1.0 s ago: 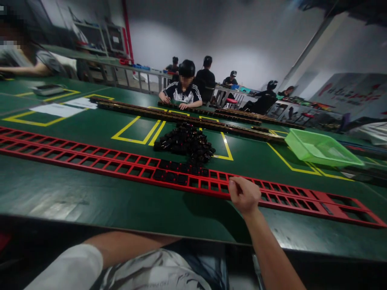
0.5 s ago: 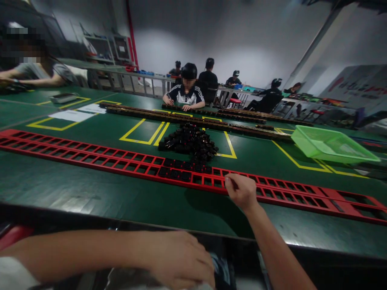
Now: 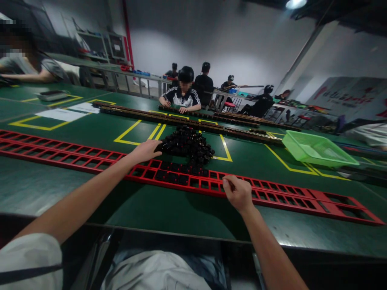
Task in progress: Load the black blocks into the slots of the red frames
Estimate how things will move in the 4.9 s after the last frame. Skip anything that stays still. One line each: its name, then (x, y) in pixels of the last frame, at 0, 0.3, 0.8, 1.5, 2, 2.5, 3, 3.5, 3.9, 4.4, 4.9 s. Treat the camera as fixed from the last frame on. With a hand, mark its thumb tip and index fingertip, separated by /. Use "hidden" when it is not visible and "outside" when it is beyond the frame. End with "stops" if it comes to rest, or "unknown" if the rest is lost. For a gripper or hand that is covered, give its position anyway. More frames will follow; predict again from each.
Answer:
long red slotted frame: (185, 169) (185, 169) (185, 169) (185, 169) (185, 169) (185, 169) (185, 169) (185, 169) (185, 169) (186, 167) (187, 161)
small black block: hidden (159, 149) (152, 143) (159, 150) (159, 156) hidden hidden hidden hidden hidden hidden
left hand: (161, 151)/(163, 143) (161, 153)/(163, 147) (150, 140)/(155, 139) (162, 149)/(162, 152) (162, 150)/(167, 150) (159, 153)/(162, 157) (157, 154)/(160, 158) (159, 155)/(160, 160) (160, 158)/(159, 162) (160, 159)/(159, 161) (156, 165)/(159, 155)
right hand: (225, 179)/(223, 181) (221, 180)/(219, 181) (227, 153)/(225, 155) (222, 157)/(220, 160) (221, 158)/(220, 161) (220, 158)/(219, 161) (219, 159)/(218, 163) (214, 164)/(213, 168) (213, 173)/(212, 174) (212, 169)/(213, 172) (215, 163)/(216, 165)

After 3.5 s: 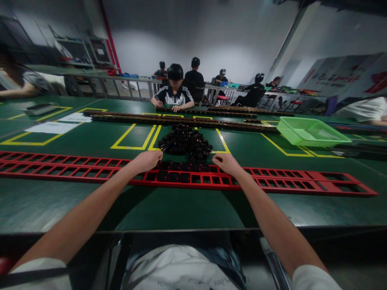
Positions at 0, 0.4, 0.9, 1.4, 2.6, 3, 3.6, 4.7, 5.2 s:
long red slotted frame: (185, 167) (186, 167) (186, 165) (186, 159) stops
long red slotted frame: (184, 178) (184, 178) (184, 178) (184, 178) (183, 168) stops
left hand: (158, 157)/(159, 161) (159, 160)/(159, 164) (160, 160)/(158, 162) (156, 166)/(158, 157) (147, 177)/(146, 167) (149, 173)/(148, 165) (167, 154)/(166, 153) (174, 150)/(172, 152) (192, 158)/(188, 147)
right hand: (214, 159)/(213, 162) (213, 168)/(213, 169) (212, 164)/(213, 166) (215, 158)/(216, 159) (217, 179)/(216, 168) (216, 177)/(215, 168) (214, 151)/(213, 152) (212, 151)/(209, 151) (211, 152)/(209, 151)

